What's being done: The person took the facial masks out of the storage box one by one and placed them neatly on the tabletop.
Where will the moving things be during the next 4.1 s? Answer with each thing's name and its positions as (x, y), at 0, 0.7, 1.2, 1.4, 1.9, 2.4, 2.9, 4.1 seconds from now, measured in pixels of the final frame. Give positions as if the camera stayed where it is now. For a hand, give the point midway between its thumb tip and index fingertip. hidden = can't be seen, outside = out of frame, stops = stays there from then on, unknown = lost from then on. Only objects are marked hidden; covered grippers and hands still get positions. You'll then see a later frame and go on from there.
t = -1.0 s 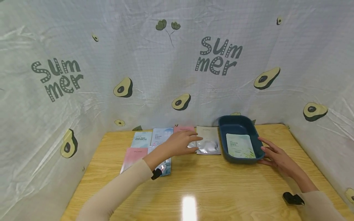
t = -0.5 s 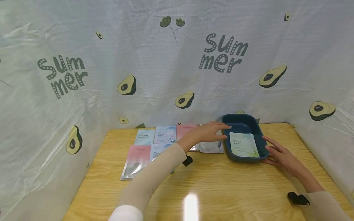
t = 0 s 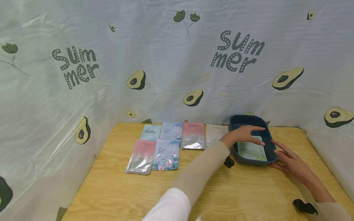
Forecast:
light green floral facial mask packet: (253, 150) (253, 150) (254, 148) (254, 147) (255, 145) (251, 134) (235, 139) (204, 147)
left hand: (262, 137) (255, 136) (254, 141) (256, 139) (253, 138) (245, 126) (230, 131) (200, 139)

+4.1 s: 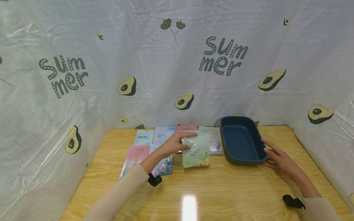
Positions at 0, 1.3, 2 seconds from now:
light green floral facial mask packet: (196, 149) (185, 155) hidden
left hand: (192, 141) (182, 149) unknown

